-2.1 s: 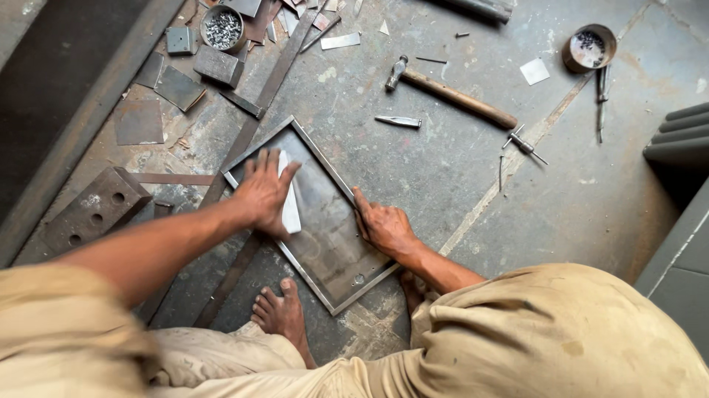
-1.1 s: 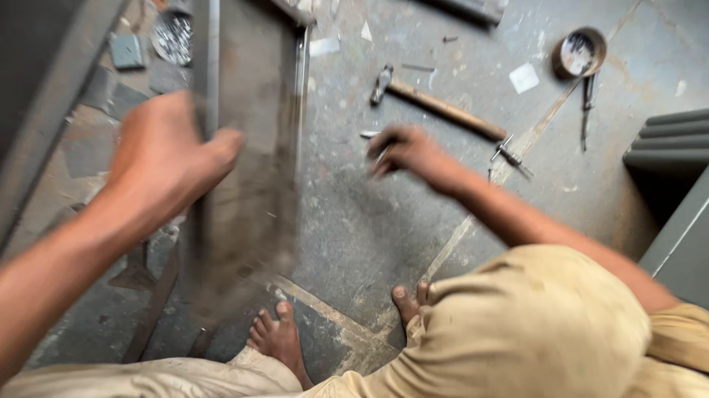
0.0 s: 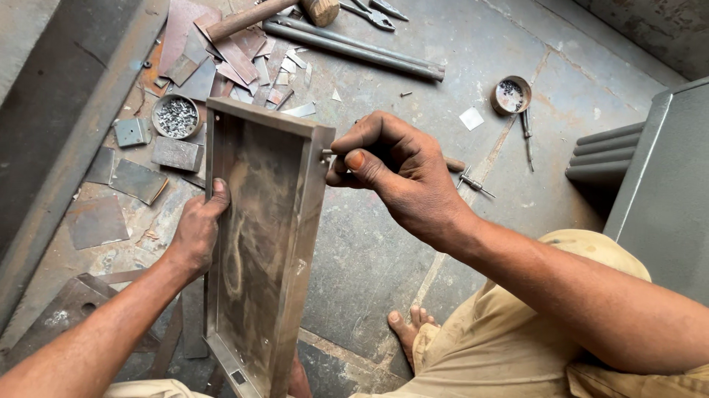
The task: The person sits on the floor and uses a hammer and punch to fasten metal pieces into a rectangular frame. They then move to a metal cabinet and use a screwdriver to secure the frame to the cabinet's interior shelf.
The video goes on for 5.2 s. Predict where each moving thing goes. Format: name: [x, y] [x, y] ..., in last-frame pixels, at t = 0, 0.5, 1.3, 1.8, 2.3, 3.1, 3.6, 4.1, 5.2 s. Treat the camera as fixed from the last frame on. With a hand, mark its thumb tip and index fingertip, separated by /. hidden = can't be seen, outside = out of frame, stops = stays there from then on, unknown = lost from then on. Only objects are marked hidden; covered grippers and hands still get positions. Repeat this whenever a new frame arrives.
rectangular sheet-metal door panel: [260, 243] [269, 238] [194, 236] [213, 244] [233, 262] [253, 256] [251, 260] [255, 262] [263, 253]
ball-peen hammer with wooden handle: [452, 164] [452, 164] [452, 164] [452, 164] [452, 164] [452, 164] [452, 164] [452, 164] [416, 148]
left hand: [219, 179]/[244, 209] [216, 169]/[223, 204] [243, 213]/[241, 193] [256, 228]/[252, 214] [290, 267]/[293, 234] [283, 273]/[288, 242] [284, 279]/[284, 247] [288, 279]/[288, 246] [284, 268]/[285, 240]
right hand: [351, 157]/[339, 153] [367, 149]/[358, 144] [344, 159]/[339, 156] [362, 106]/[359, 108] [415, 87]/[411, 82] [400, 108]/[406, 108] [396, 101]/[404, 105] [425, 105]/[428, 116] [418, 159]/[424, 152]

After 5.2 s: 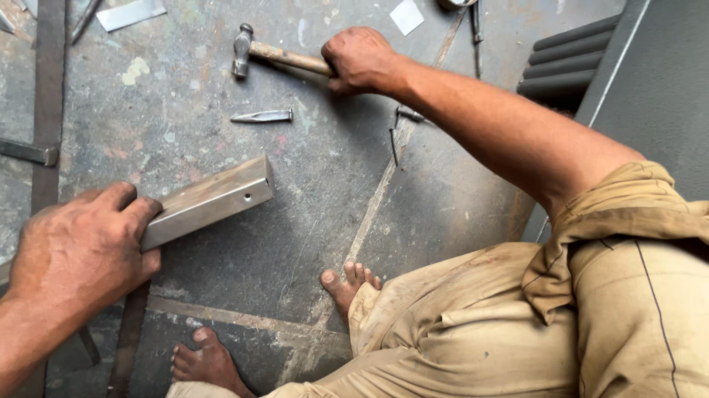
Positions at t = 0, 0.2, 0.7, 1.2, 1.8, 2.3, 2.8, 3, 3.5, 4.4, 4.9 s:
rectangular sheet-metal door panel: [105, 241] [109, 239] [118, 227] [115, 230] [112, 227] [107, 229] [88, 242] [64, 244] [99, 324] hidden hidden
ball-peen hammer with wooden handle: [312, 64] [331, 52] [378, 124] [370, 61] [477, 72] [479, 64] outside outside [388, 21] hidden hidden
small round rusty tin of rivets: [454, 3] [454, 3] [454, 3] [454, 3] [454, 3] outside hidden hidden hidden outside outside
left hand: [147, 256]/[142, 216] [149, 253]/[146, 212] [145, 243]/[146, 206] [140, 247]/[145, 209] [139, 233]/[141, 201] [134, 243]/[130, 209] [154, 252]/[156, 206] [125, 243]/[131, 206] [150, 340]/[171, 268] unknown
right hand: [338, 77]/[345, 66] [344, 80]/[372, 78] [393, 143]/[409, 130] [385, 86]/[387, 81] [478, 99]/[473, 94] [478, 85]/[474, 83] [401, 10]/[404, 16] [398, 16]/[404, 21] [347, 24]/[368, 61] unknown

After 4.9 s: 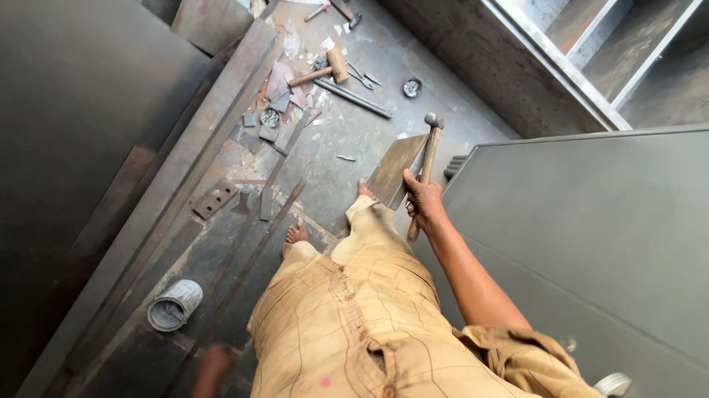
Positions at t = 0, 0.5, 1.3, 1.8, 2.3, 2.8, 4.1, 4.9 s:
rectangular sheet-metal door panel: [394, 171] [425, 182] [387, 230] [425, 192] [543, 72] outside outside outside
ball-peen hammer with wooden handle: [424, 177] [432, 181] [400, 236] [430, 207] [544, 98] outside outside outside
left hand: [248, 342]/[242, 344] [315, 172]/[314, 176] [200, 257]/[204, 262] [242, 210]/[243, 218] [312, 151]/[311, 158] outside outside outside
right hand: [405, 170]/[410, 187] [412, 179]/[420, 195] [383, 250]/[392, 260] [416, 215]/[420, 223] [522, 112]/[530, 121] outside outside outside

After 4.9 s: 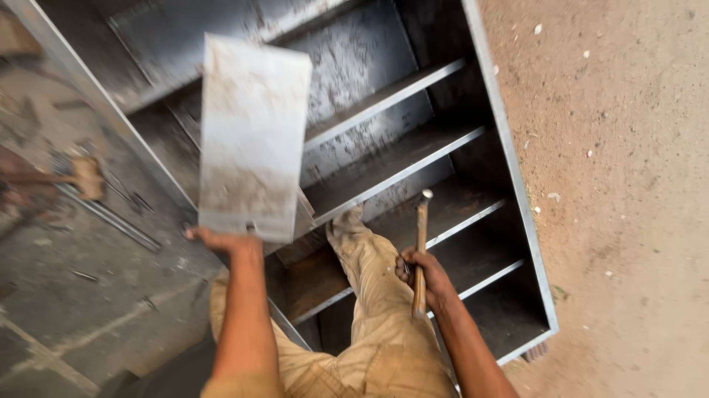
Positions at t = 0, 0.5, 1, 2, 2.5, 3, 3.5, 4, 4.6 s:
rectangular sheet-metal door panel: [253, 138] [239, 135] [228, 111] stops
ball-peen hammer with wooden handle: [421, 252] [391, 266] [377, 262] [264, 263] [149, 150] [166, 142] [196, 140] [167, 150] [124, 161]
thin straight nail: [344, 302] [370, 282] [361, 285] hidden hidden hidden hidden hidden hidden
left hand: [183, 233]/[202, 221] [199, 198]/[216, 192] [253, 190]/[259, 196] [229, 287]/[251, 284] [237, 262]/[255, 260] [167, 250]/[177, 250] [83, 206]/[76, 210] [85, 217]/[81, 221] [223, 243]/[233, 243]
right hand: [409, 256]/[405, 259] [384, 271]/[384, 273] [370, 269]/[368, 271] [265, 290]/[268, 275] [162, 158]/[166, 154] [176, 137]/[170, 140] [195, 140]/[194, 135] [165, 143]/[162, 144] [145, 158]/[115, 147]

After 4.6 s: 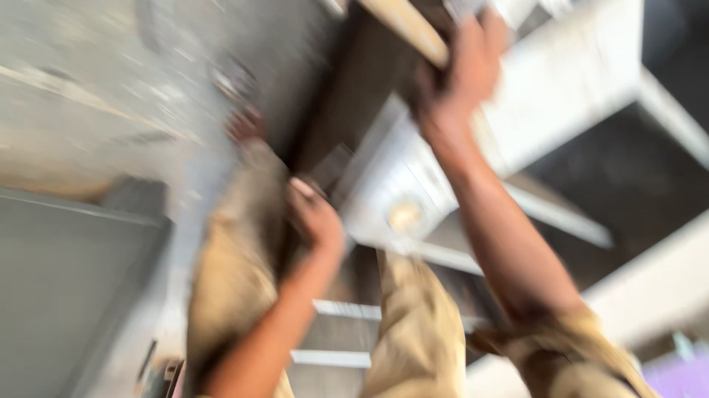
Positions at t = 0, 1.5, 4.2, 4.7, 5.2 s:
ball-peen hammer with wooden handle: [412, 28] [396, 285] hidden hidden hidden
left hand: [303, 181]/[298, 180] [325, 166]/[278, 167] unknown
right hand: [428, 56]/[451, 12] [391, 283]/[397, 271] [516, 258]/[515, 255] [492, 259]/[494, 258] [494, 259]/[494, 256]

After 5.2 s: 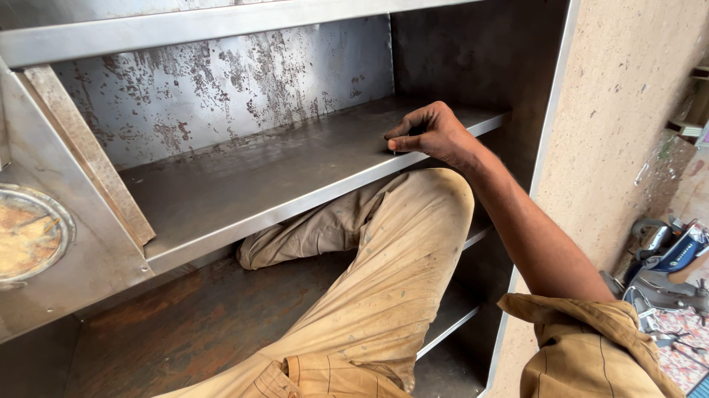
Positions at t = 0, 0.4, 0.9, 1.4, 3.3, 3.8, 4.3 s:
slim pointed steel punch: hidden [59, 254] [370, 115] [387, 124] [362, 126] [395, 139] [394, 133]
left hand: [112, 249]/[84, 244] [76, 251]/[62, 241] [369, 89]/[366, 95] [395, 101]/[391, 109] [365, 107]/[353, 105] [404, 113]/[397, 106] [395, 115]/[383, 108]
right hand: [389, 144]/[390, 141] [406, 122]/[410, 117] [443, 99]/[448, 98] [444, 99]/[449, 100] [441, 94]/[451, 86] [451, 100]/[452, 99] [407, 119]/[406, 116]

